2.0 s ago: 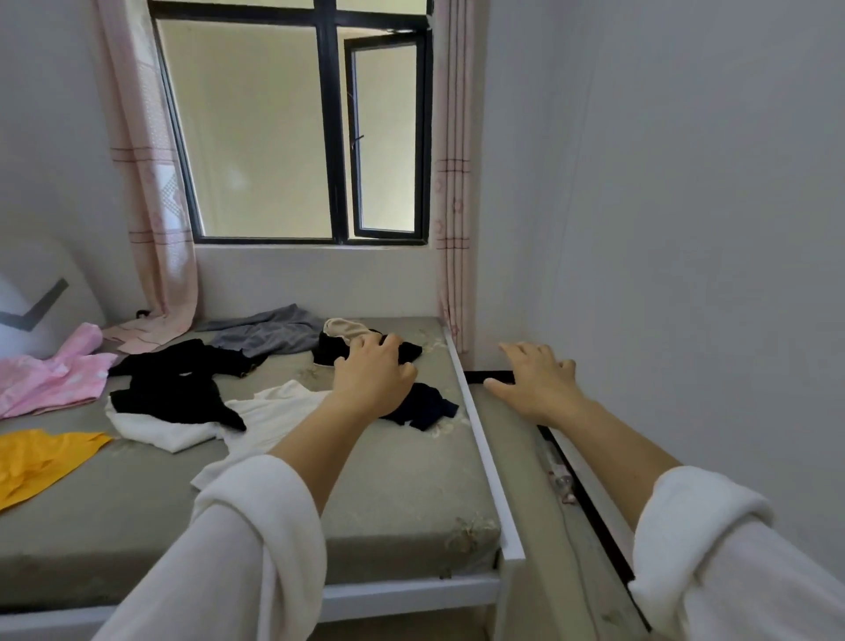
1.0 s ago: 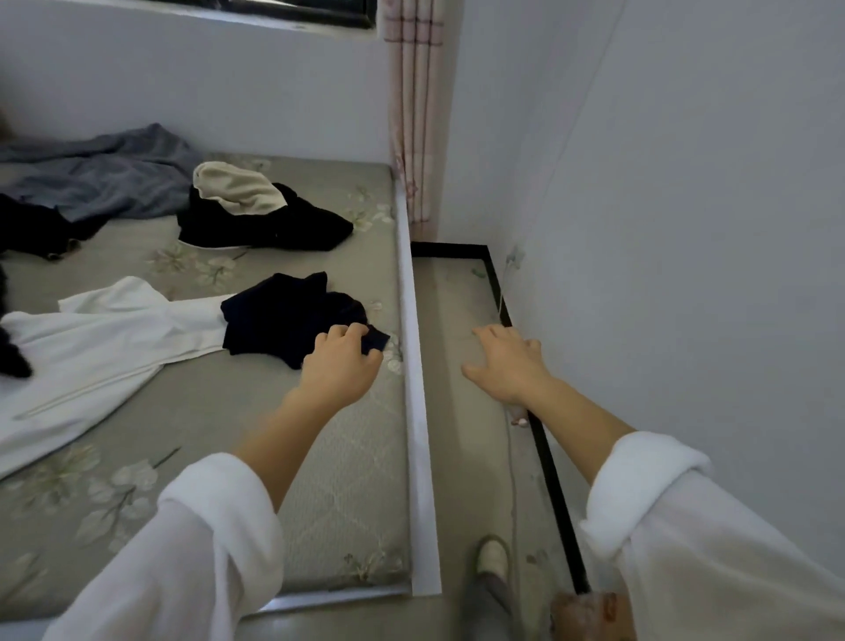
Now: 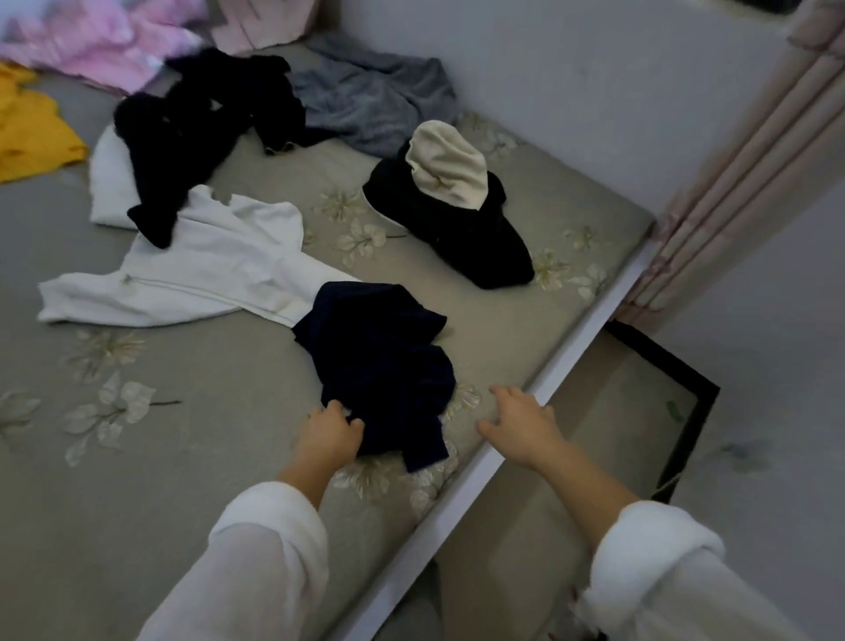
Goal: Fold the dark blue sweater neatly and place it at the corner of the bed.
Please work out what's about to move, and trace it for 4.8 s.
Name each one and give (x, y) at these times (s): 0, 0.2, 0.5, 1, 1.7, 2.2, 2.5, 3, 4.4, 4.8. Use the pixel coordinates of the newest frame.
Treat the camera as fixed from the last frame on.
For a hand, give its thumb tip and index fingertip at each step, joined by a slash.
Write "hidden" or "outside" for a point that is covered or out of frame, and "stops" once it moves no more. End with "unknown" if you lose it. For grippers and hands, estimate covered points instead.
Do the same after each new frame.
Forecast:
dark blue sweater: (379, 366) (379, 366) (379, 366) (372, 333) (360, 207) (323, 203) (360, 238) (373, 248) (236, 108) (282, 153)
left hand: (357, 418)/(343, 407) (371, 377)/(353, 368) (342, 346)/(297, 340) (305, 316)/(310, 319) (257, 170)/(282, 177) (129, 130)/(112, 117) (276, 193)/(228, 170) (324, 77)/(351, 74) outside outside
right hand: (476, 415)/(489, 379) (460, 361)/(471, 336) (433, 330)/(449, 316) (412, 258)/(408, 256) (364, 67)/(368, 79) (359, 110)/(386, 111) (324, 117)/(328, 128) (399, 220)/(360, 189) outside (442, 79)/(410, 47)

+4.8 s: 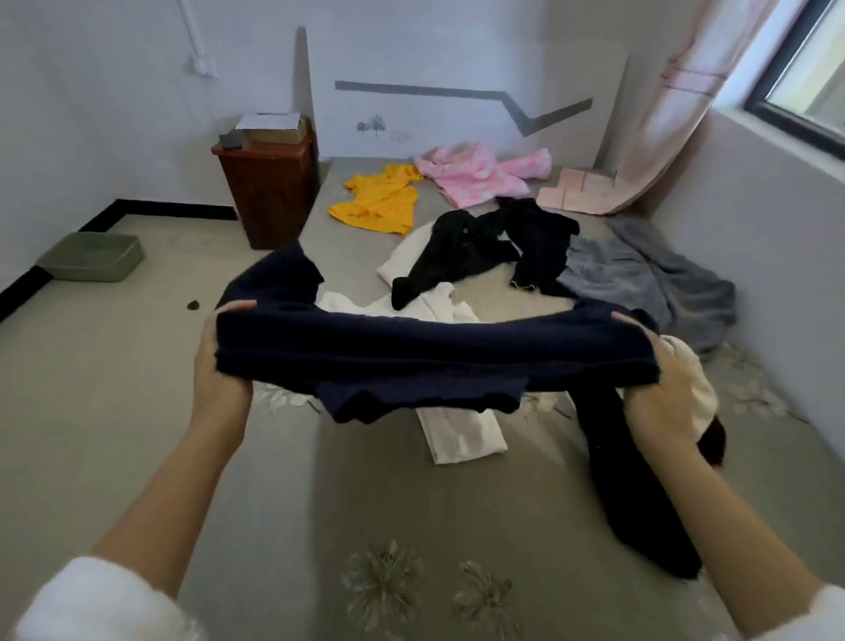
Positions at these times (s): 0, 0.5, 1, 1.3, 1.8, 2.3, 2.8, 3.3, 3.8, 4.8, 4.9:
dark blue sweater: (433, 350) (388, 520) (395, 511) (403, 508) (404, 467) (403, 461) (403, 467) (403, 488) (405, 498) (398, 503) (399, 504)
left hand: (243, 319)/(255, 301) (245, 635)/(267, 590) (310, 627)/(297, 623) (398, 496)/(393, 470) (404, 460)/(396, 438) (404, 459)/(395, 438) (403, 459)/(396, 438) (459, 526)/(448, 500) outside/(522, 593) outside/(492, 607) (455, 595)/(467, 566)
right hand: (626, 354)/(609, 317) outside/(513, 598) (495, 640)/outside (489, 512)/(489, 508) (484, 402)/(494, 409) (499, 391)/(510, 383) (527, 442)/(525, 429) (565, 542)/(577, 552) (614, 571)/(616, 571) (486, 545)/(491, 525) (485, 542)/(493, 518)

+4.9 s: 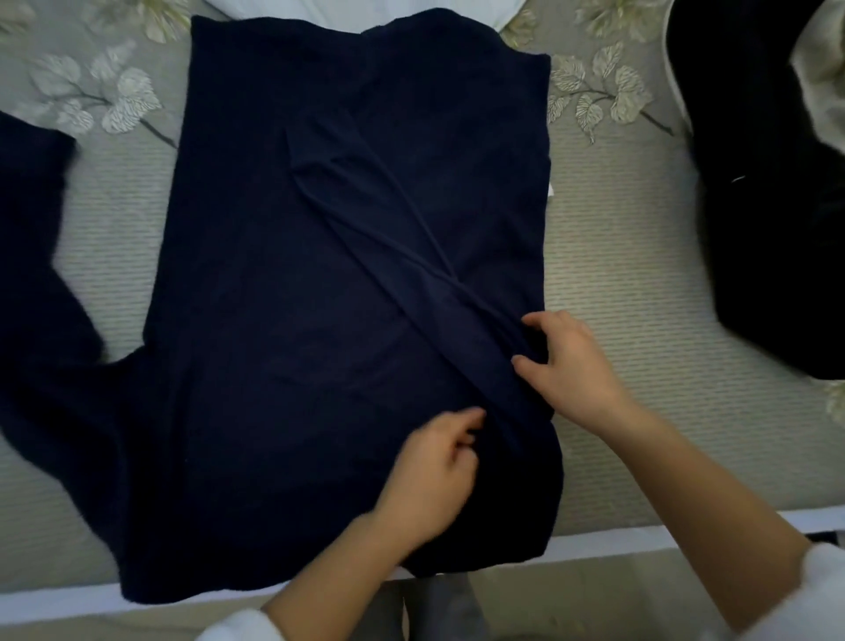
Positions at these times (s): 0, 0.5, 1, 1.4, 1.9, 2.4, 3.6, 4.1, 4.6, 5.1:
dark blue sweater: (354, 304) (366, 296) (384, 285) (367, 291) (357, 298) (358, 302) (345, 319) (269, 320) (252, 327) (297, 316)
left hand: (461, 436)/(479, 392) (366, 173)/(346, 198) (280, 46)/(256, 47) (325, 224)/(272, 202) (503, 458)/(419, 390) (511, 490)/(543, 450) (101, 435)/(111, 419) outside outside (224, 417)/(252, 372)
right hand: (511, 354)/(523, 314) (524, 371)/(511, 367) (509, 334)/(499, 330) (510, 334)/(515, 338) (538, 372)/(542, 378) (603, 365)/(581, 380) (277, 409)/(280, 370) (123, 433)/(163, 369) (135, 446)/(163, 380) (320, 362)/(321, 344)

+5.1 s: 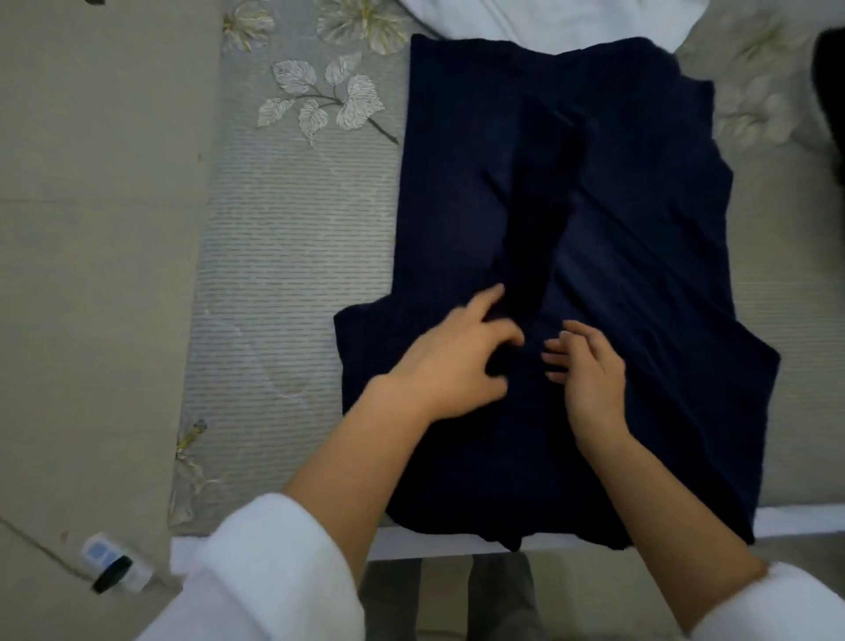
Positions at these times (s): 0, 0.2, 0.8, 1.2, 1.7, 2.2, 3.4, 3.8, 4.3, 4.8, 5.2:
dark blue sweater: (561, 291) (566, 294) (581, 294) (581, 297) (577, 298) (590, 313) (596, 393) (636, 340) (619, 227) (581, 219) (573, 222)
left hand: (503, 375)/(522, 337) (470, 409)/(480, 338) (468, 443)/(489, 378) (460, 475)/(493, 385) (501, 458)/(500, 415) (527, 463)/(500, 408) outside/(483, 617) (503, 501)/(508, 505) (470, 160)/(490, 164) (521, 232)/(506, 199) (426, 303)/(376, 306)
right hand: (566, 333)/(558, 319) (573, 332)/(561, 326) (668, 232)/(676, 220) (688, 250)/(721, 204) (690, 242)/(698, 245) (673, 375)/(679, 341) outside/(725, 634) (790, 512)/(771, 486) (741, 177)/(722, 177) (645, 226)/(642, 195) (718, 304)/(741, 310)

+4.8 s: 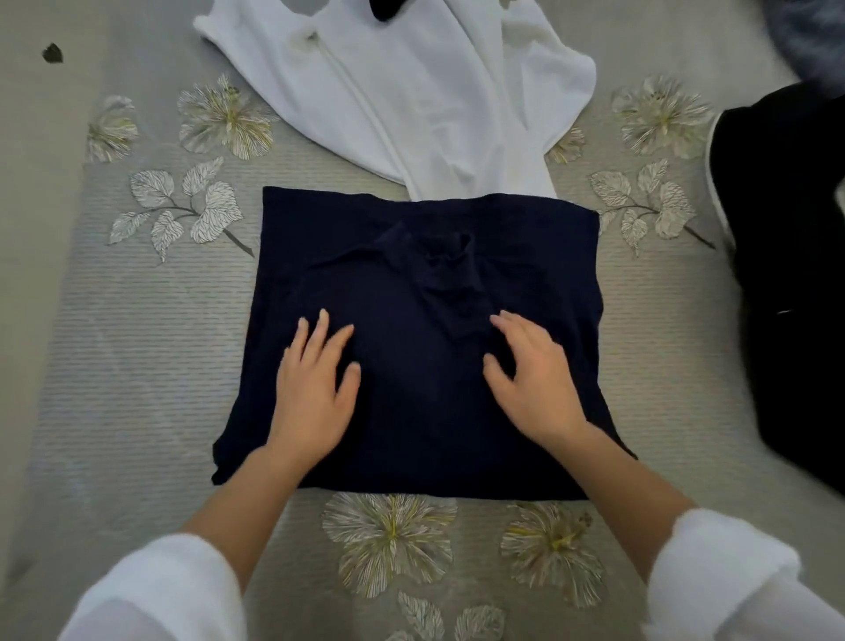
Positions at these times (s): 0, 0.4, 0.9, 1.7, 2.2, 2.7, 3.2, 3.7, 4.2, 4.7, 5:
dark blue sweater: (422, 344) (425, 340) (424, 458) (426, 457) (428, 444) (411, 455) (411, 448) (353, 487) (278, 499) (286, 492) (210, 575)
left hand: (356, 361)/(348, 321) (255, 436)/(208, 437) (232, 595)/(227, 607) (359, 342)/(355, 345) (414, 373)/(401, 333) (574, 529)/(564, 464) (611, 588)/(589, 503) (409, 603)/(417, 577) outside/(175, 609) (187, 621)/(182, 604) (20, 622)/(25, 587)
right hand: (486, 354)/(491, 316) (578, 428)/(614, 426) (642, 570)/(651, 577) (496, 357)/(495, 356) (478, 382)/(483, 331) (641, 399)/(633, 393) (558, 397)/(569, 389) (435, 378)/(442, 348) (280, 424)/(292, 385) (379, 517)/(391, 514) outside

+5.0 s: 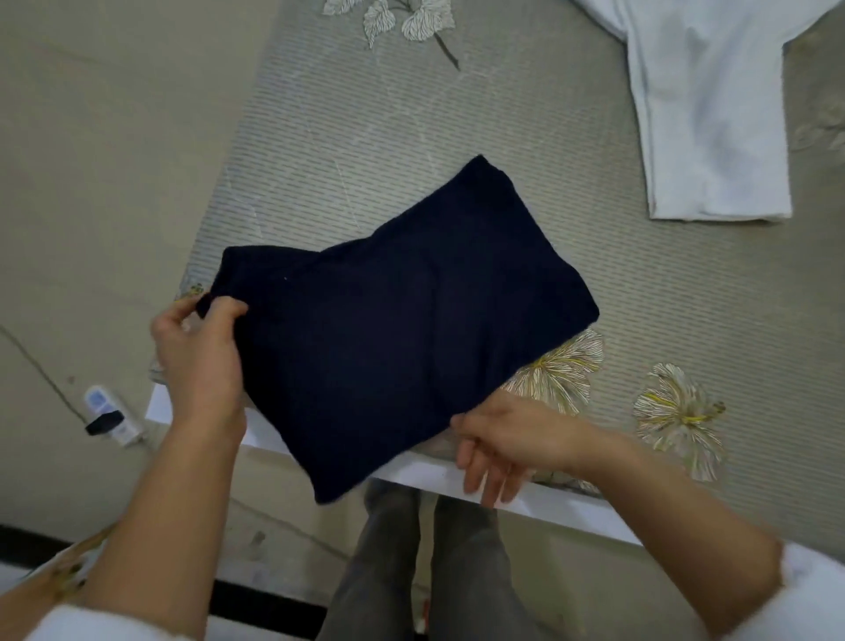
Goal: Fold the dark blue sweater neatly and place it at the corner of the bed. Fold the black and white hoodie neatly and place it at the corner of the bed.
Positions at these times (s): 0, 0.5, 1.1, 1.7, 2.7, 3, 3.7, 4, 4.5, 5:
dark blue sweater: (403, 324) (406, 319) (418, 345) outside outside outside outside outside stops
left hand: (246, 298)/(226, 289) (337, 358)/(285, 320) (295, 386)/(293, 372) (810, 527)/(797, 470) outside outside outside outside outside outside
right hand: (452, 415)/(467, 464) (496, 295)/(508, 251) (538, 297)/(540, 277) outside outside outside outside outside outside outside

